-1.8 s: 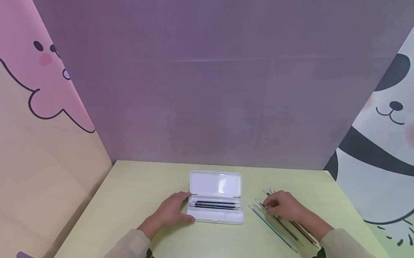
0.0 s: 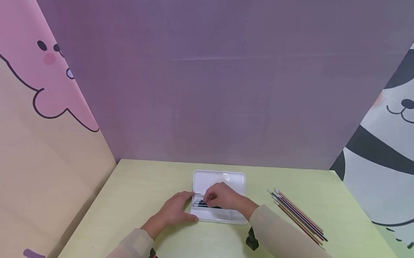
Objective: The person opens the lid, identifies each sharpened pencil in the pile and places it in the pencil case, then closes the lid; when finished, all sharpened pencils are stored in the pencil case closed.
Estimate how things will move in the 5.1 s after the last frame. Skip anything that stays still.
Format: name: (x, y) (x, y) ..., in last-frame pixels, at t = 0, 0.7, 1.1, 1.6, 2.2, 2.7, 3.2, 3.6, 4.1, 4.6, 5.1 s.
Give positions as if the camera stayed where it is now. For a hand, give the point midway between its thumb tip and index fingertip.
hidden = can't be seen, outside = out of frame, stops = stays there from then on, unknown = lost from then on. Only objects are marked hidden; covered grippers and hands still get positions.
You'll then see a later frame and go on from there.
teal striped pencil: (278, 230) (278, 230) (278, 230) (278, 230) (278, 229) (278, 228) (273, 216) (250, 201) (222, 203) (217, 206) (217, 206)
right hand: (214, 201) (214, 201) (224, 196) (258, 202) (270, 215) (273, 217) (268, 205) (247, 195) (223, 198) (217, 201) (219, 202)

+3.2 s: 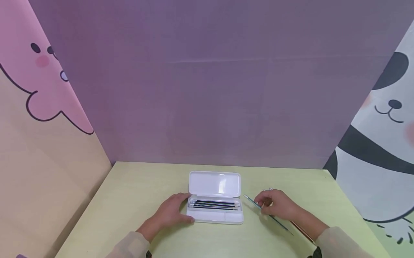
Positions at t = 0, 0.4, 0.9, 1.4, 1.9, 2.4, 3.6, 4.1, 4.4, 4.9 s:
teal striped pencil: (268, 215) (245, 201) (218, 203) (213, 206) stops
right hand: (264, 204) (243, 195) (219, 198) (213, 202) (214, 202) (225, 196) (279, 207) (281, 208) (281, 210) (280, 211)

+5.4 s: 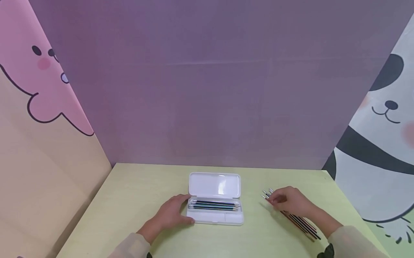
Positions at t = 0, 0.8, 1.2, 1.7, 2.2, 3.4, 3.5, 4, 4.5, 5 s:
white plastic pencil case: (215, 199) (215, 199) (215, 199) (215, 199) (215, 199) (215, 199) (215, 200) (215, 202) (216, 208) (216, 210)
red striped pencil: (288, 216) (222, 197) (216, 202) (214, 205) (214, 205) (215, 205) (215, 205) (215, 205) (215, 205) hidden
left hand: (201, 205) (201, 204) (201, 204) (201, 204) (201, 204) (198, 197) stops
right hand: (275, 201) (217, 191) (211, 197) (211, 201) (214, 200) (248, 199) (248, 200) (248, 200) (249, 204) (248, 207)

